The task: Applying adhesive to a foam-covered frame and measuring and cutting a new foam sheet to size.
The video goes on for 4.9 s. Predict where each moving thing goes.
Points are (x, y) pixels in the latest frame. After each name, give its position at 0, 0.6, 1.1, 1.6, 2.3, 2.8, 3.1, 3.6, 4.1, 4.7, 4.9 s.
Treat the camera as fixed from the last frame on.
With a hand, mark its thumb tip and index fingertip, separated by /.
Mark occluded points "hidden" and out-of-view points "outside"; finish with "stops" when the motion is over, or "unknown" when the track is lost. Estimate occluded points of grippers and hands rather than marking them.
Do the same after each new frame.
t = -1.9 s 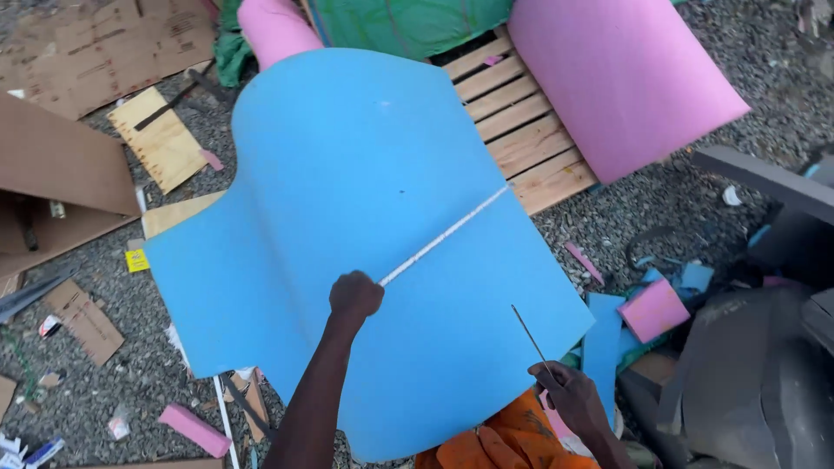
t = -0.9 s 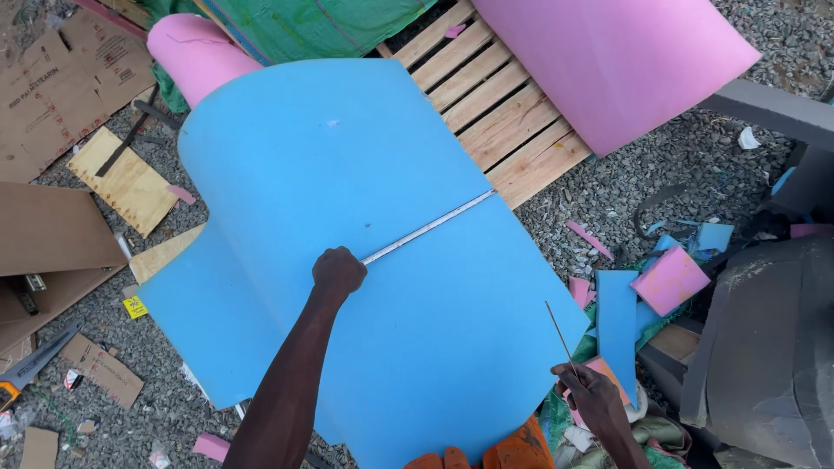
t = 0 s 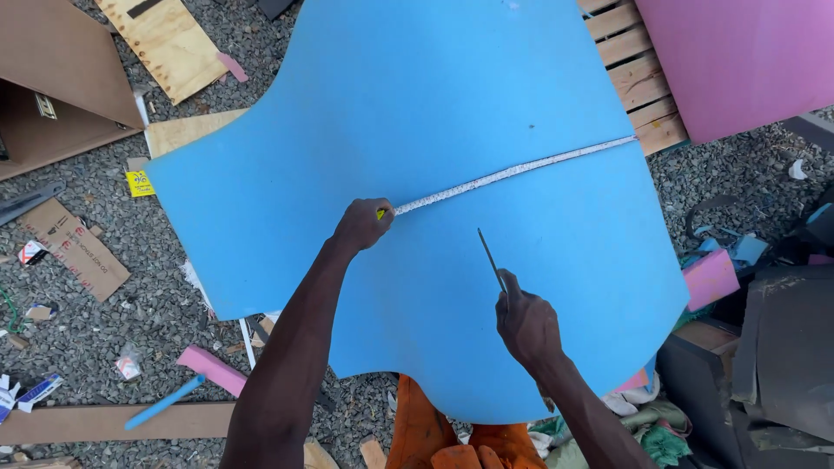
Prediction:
long thin metal blade: (502, 284) (471, 264) (455, 262) (442, 277) (436, 275) (432, 275) (431, 276) (438, 282) (434, 279) (451, 337) (457, 376)
left hand: (389, 210)/(390, 215) (387, 208)/(391, 211) (386, 206)/(391, 209) (383, 204)/(389, 207) (383, 204)/(387, 208) (380, 202)/(384, 206) (381, 203)/(385, 206) (380, 200)/(385, 203) (382, 204)/(386, 208) (383, 201)/(389, 203) (398, 226)/(403, 231)
right hand: (506, 296)/(503, 279) (468, 269)/(467, 256) (456, 263)/(460, 275) (441, 268)/(449, 272) (431, 259)/(441, 277) (425, 259)/(437, 264) (426, 255)/(434, 264) (438, 268)/(440, 258) (433, 251)/(436, 244) (449, 316)/(451, 319) (454, 379)/(459, 391)

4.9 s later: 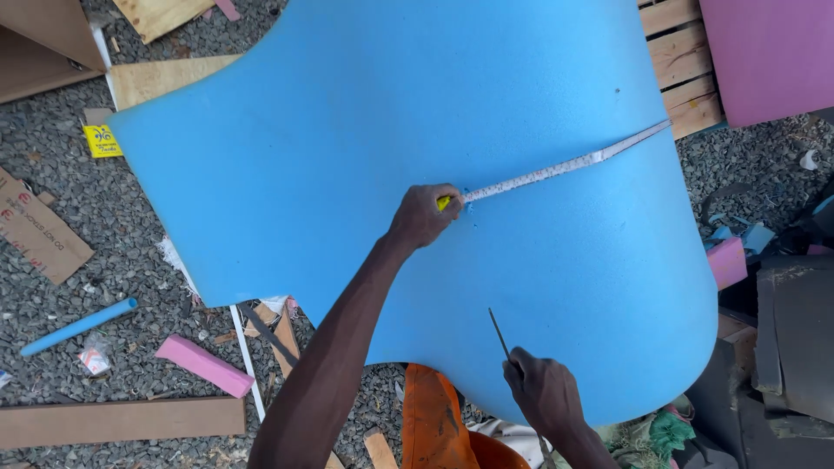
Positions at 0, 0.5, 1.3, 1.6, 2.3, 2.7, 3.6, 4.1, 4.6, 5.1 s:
yellow tape measure: (444, 202) (499, 349) (612, 373) (639, 396) (555, 439) outside (734, 451) outside (533, 439) (536, 468)
long thin metal blade: (512, 361) (542, 431) outside outside outside outside outside outside outside outside
left hand: (458, 203)/(461, 209) (514, 326)/(510, 339) (627, 359)/(621, 379) (657, 382)/(650, 403) (575, 424)/(574, 441) (598, 468)/outside (752, 431)/(730, 466) (732, 454)/outside (557, 420)/(551, 433) (555, 456)/(543, 463)
right hand: (510, 365)/(514, 376) (545, 459)/(547, 459) outside outside outside outside outside outside outside outside

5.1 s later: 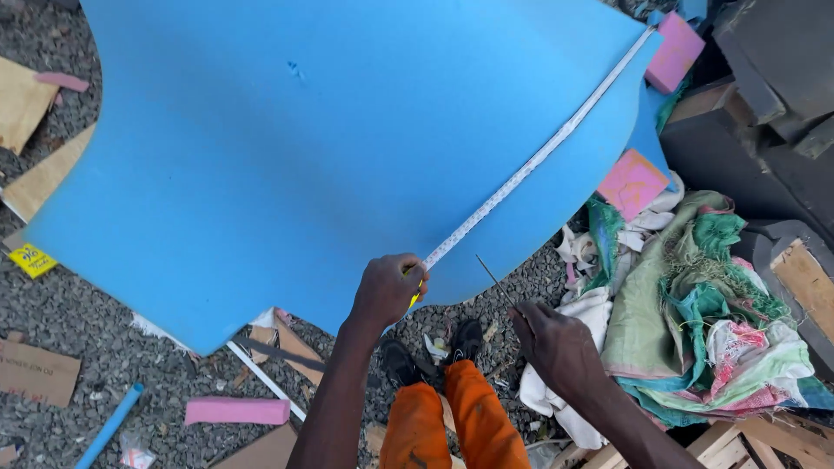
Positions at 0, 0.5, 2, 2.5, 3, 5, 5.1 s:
yellow tape measure: (416, 289) (398, 294) (391, 296) (344, 376) (314, 427) (364, 168) (359, 114)
long thin metal blade: (504, 293) (498, 302) hidden hidden hidden hidden (409, 41)
left hand: (421, 270)/(424, 283) (408, 279)/(416, 291) (408, 292)/(415, 291) outside (326, 399)/(328, 408) (375, 127)/(386, 141) (358, 79)/(375, 98)
right hand: (515, 317)/(521, 316) (494, 314)/(501, 314) (557, 373)/(572, 386) unknown

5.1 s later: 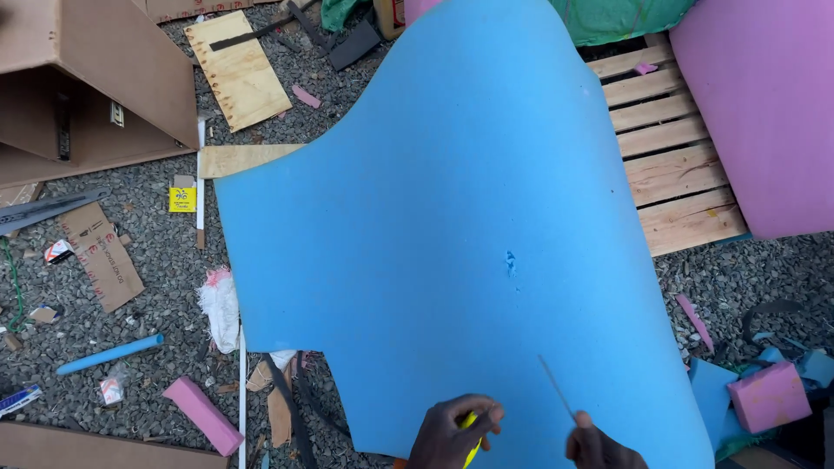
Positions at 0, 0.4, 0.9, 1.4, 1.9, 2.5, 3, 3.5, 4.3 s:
yellow tape measure: (470, 434) (417, 211) (435, 108) hidden hidden hidden hidden hidden hidden
long thin metal blade: (563, 397) (454, 231) (474, 143) outside outside outside outside (475, 26) (504, 130)
left hand: (493, 409)/(495, 416) (440, 187)/(448, 201) (452, 77)/(465, 87) (483, 103)/(465, 63) (477, 119)/(466, 78) (478, 118)/(466, 73) (475, 110)/(461, 67) (474, 115)/(460, 73) (470, 117)/(453, 78)
right hand: (555, 398)/(551, 438) (486, 282)/(469, 296) (506, 193)/(485, 203) (479, 37)/(489, 1) outside outside (483, 26)/outside (488, 81)/(486, 44) (511, 185)/(512, 147)

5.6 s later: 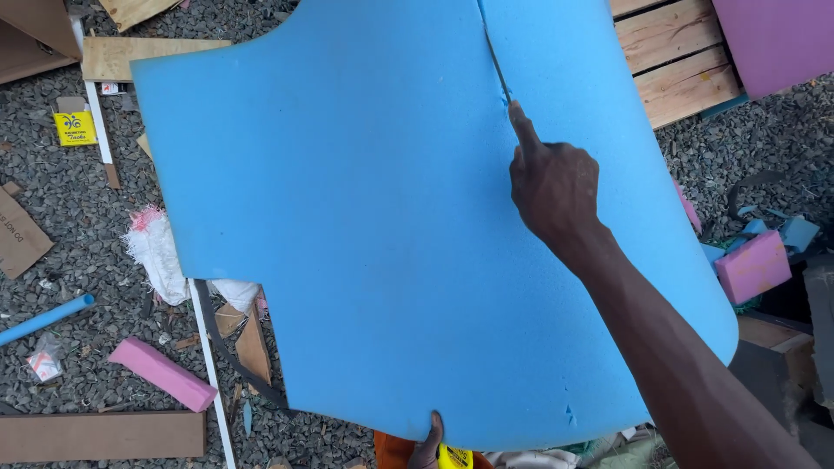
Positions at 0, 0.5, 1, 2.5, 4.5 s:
large blue foam sheet: hidden hidden (425, 208) (423, 207) (667, 189)
long thin metal blade: (502, 78) (495, 105) (512, 192) (546, 323) hidden
right hand: (524, 145)/(517, 100) (519, 173)/(508, 133) (536, 251)/(530, 206) (571, 393)/(569, 346) unknown

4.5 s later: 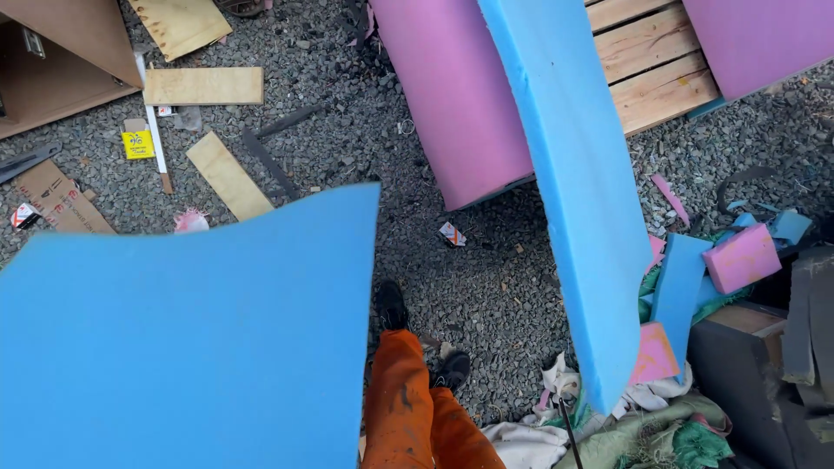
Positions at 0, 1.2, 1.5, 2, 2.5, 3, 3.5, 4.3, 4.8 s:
large blue foam sheet: (580, 176) (580, 176) (583, 152) (586, 111) (777, 113) (633, 88) (630, 92) (685, 46) (815, 84)
yellow tape measure: hidden (527, 361) (574, 358) (724, 330) outside (774, 263) (761, 282) outside hidden
long thin metal blade: hidden (666, 455) (699, 420) outside outside outside outside outside hidden

